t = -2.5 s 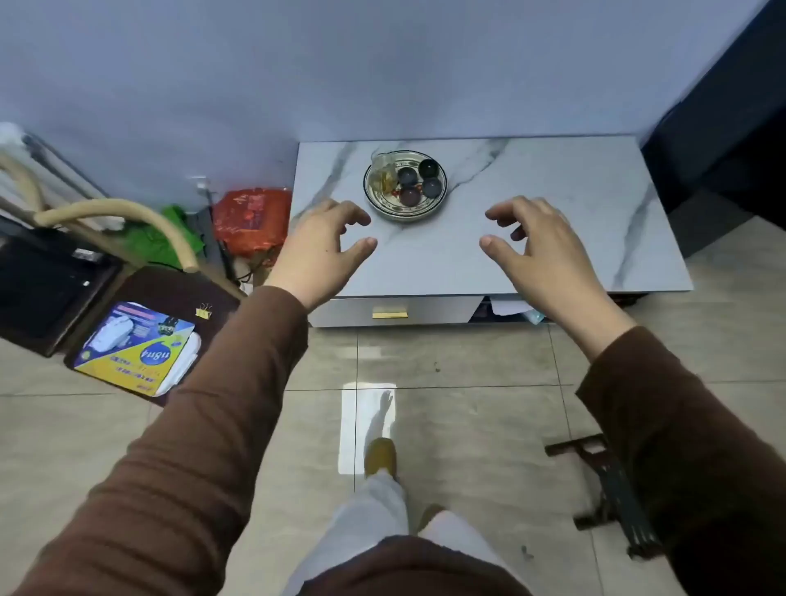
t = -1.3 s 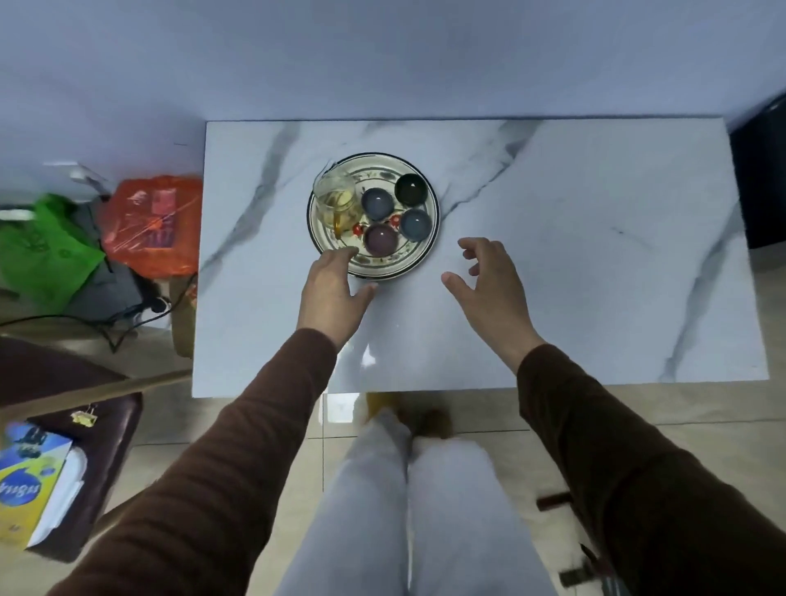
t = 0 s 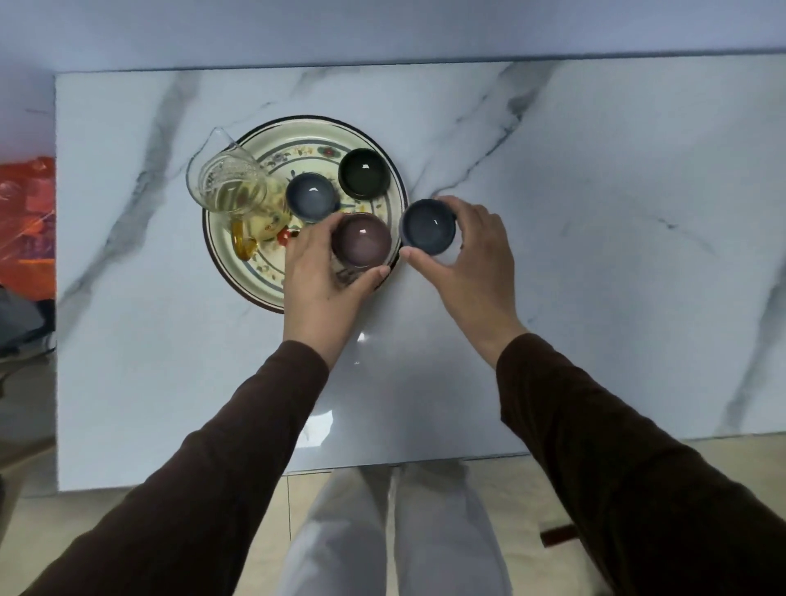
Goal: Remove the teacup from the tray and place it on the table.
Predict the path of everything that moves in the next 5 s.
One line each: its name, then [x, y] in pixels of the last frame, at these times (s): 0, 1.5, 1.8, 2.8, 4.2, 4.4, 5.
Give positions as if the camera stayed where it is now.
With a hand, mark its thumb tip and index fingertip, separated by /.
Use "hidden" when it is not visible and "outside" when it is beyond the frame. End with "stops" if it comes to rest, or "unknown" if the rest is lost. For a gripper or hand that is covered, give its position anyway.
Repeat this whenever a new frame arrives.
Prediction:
purple-brown teacup: [361, 241] [677, 249] [672, 225] [656, 226] stops
blue teacup: [429, 226] [760, 232] [729, 217] [718, 210] stops
left hand: [388, 264]/[349, 217] [695, 272]/[666, 230] [687, 249]/[667, 208] [665, 265]/[644, 223] [349, 266]/[296, 223] [344, 251]/[280, 219] [339, 210]/[285, 219]
right hand: [402, 249]/[440, 202] [748, 251]/[764, 214] [718, 235]/[733, 199] [746, 244]/[759, 207] [408, 234]/[420, 190] [380, 215]/[392, 157] [359, 205]/[360, 150]

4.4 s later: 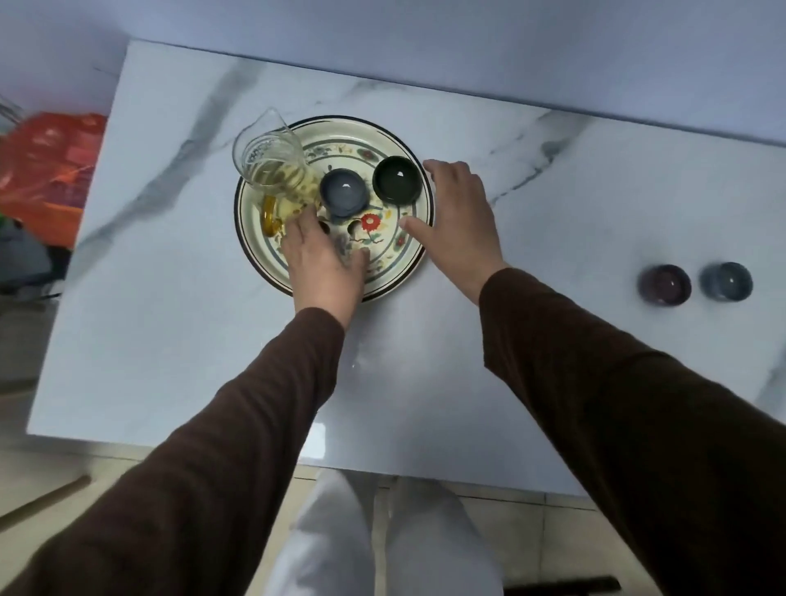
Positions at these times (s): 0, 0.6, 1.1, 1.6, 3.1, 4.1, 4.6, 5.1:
gray teacup: [344, 193] [343, 193] [349, 188] [383, 221] [677, 367] [669, 353] stops
dark green teacup: [397, 181] [394, 182] [431, 179] [474, 225] [755, 372] [731, 351] stops
left hand: [363, 248]/[309, 205] [367, 209]/[313, 208] [375, 186]/[323, 203] [403, 237]/[351, 214] [690, 390]/[652, 353] [686, 376]/[649, 337] [652, 393]/[628, 352] [465, 440]/[444, 392]
right hand: [405, 220]/[428, 169] [386, 209]/[397, 158] [415, 204]/[436, 158] [451, 247]/[479, 205] [735, 388]/[762, 353] [713, 372]/[740, 333] [744, 379]/[762, 341] [575, 427]/[582, 383]

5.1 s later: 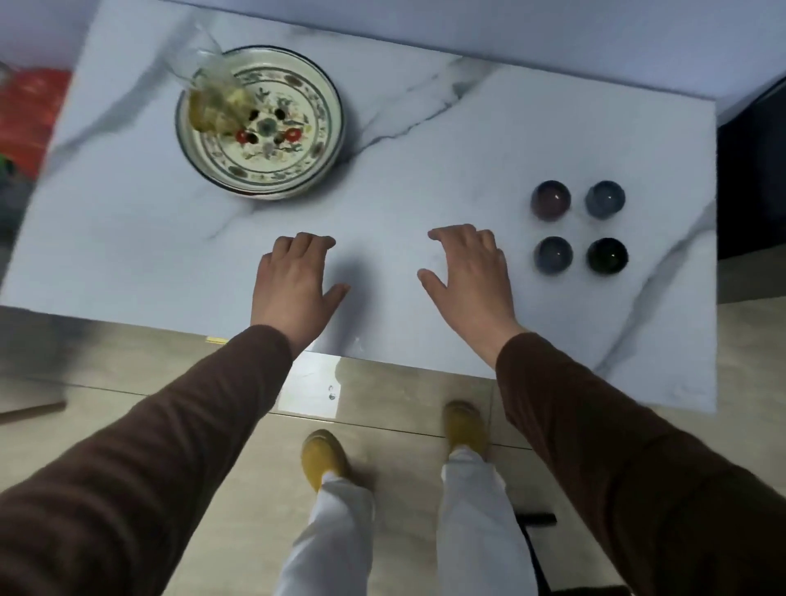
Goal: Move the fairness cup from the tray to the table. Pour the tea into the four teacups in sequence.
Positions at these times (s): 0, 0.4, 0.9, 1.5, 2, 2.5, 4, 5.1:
glass fairness cup with amber handle: [210, 91] [210, 91] [210, 91] [216, 81] [228, 84] [332, 160] [626, 204] [614, 180]
left hand: [343, 285]/[327, 246] [258, 240]/[240, 204] [173, 186]/[162, 153] [146, 137]/[146, 110] [167, 142]/[163, 113] [260, 185]/[271, 151] [566, 227]/[554, 189] [552, 220]/[541, 176]
right hand: [427, 269]/[435, 237] [330, 226]/[339, 197] [232, 159]/[250, 137] [167, 87]/[173, 104] [203, 95]/[183, 103] [318, 178]/[298, 201] [684, 223]/[677, 245] [675, 177]/[662, 190]

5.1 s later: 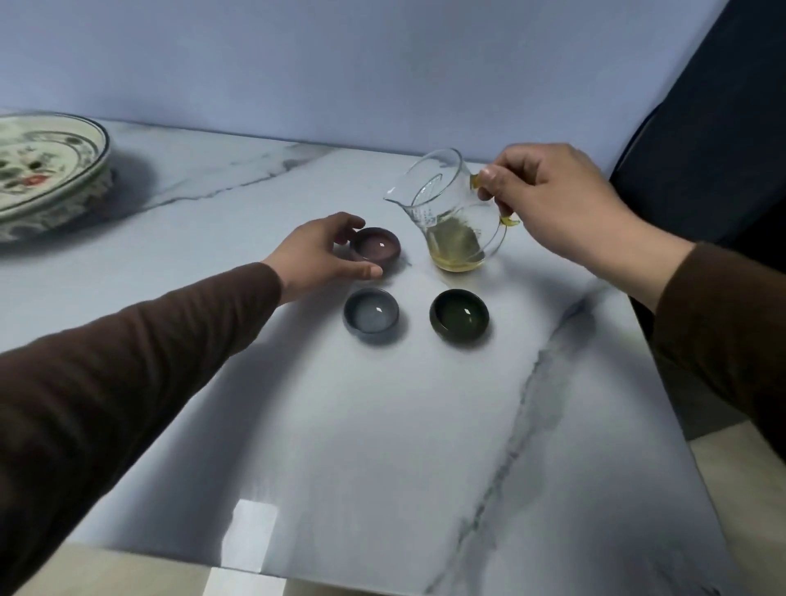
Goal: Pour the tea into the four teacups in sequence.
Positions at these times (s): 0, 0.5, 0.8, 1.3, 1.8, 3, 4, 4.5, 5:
glass fairness cup with amber handle: [447, 215] [445, 211] [446, 210] [441, 200] [436, 190] [430, 167] [449, 185] [457, 232] [436, 273]
left hand: [379, 273]/[364, 225] [381, 271]/[371, 234] [380, 272]/[371, 238] [383, 272]/[371, 236] [384, 271]/[373, 236] [388, 271]/[375, 233] [388, 270]/[372, 231] [371, 321]/[348, 267] [378, 340]/[354, 289]
right hand: [483, 163]/[481, 192] [461, 150]/[470, 177] [448, 151]/[455, 170] [431, 148]/[447, 166] [417, 138]/[438, 154] [398, 114]/[429, 123] [444, 124]/[460, 145] [462, 162]/[470, 188] [420, 217]/[444, 235]

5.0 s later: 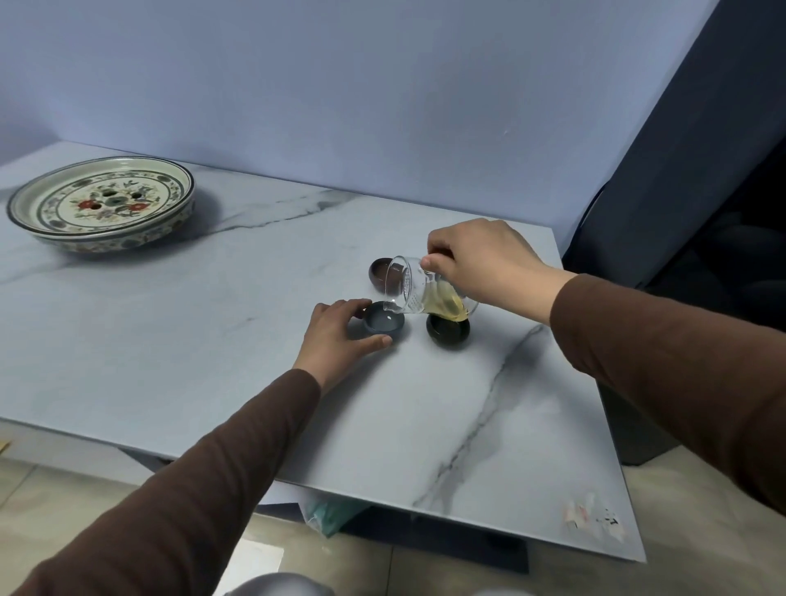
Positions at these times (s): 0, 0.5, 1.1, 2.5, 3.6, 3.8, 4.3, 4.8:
glass fairness cup with amber handle: [432, 289] [425, 284] [425, 277] [490, 243] [501, 246] [501, 242] [496, 234] [491, 232]
left hand: [388, 337]/[373, 301] [387, 334]/[372, 302] [387, 334]/[373, 303] [414, 283]/[400, 243] [458, 292]/[449, 268] [453, 292]/[446, 265] stops
right hand: [424, 252]/[438, 264] [404, 250]/[428, 254] [401, 245]/[424, 247] [510, 197]/[509, 221] [483, 213]/[497, 219] [482, 210]/[495, 214] [477, 204]/[496, 210] [469, 204]/[489, 208]

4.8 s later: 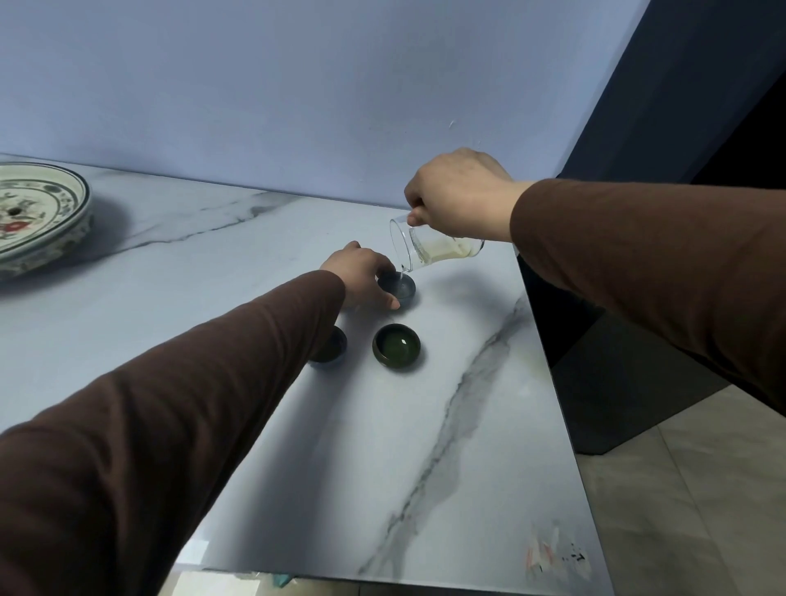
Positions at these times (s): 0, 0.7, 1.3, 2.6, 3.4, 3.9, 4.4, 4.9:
glass fairness cup with amber handle: [436, 241] [434, 237] [464, 265] [424, 316] [416, 305] stops
left hand: [399, 303]/[394, 277] [400, 304]/[393, 278] [394, 294]/[385, 247] [401, 365]/[387, 326] [401, 368]/[385, 335] stops
right hand: [409, 210]/[432, 213] [407, 205]/[431, 207] [465, 221]/[475, 241] [416, 291]/[438, 295] [439, 308]/[450, 313] [439, 313]/[447, 320] [456, 302]/[451, 324] [438, 318]/[441, 325]

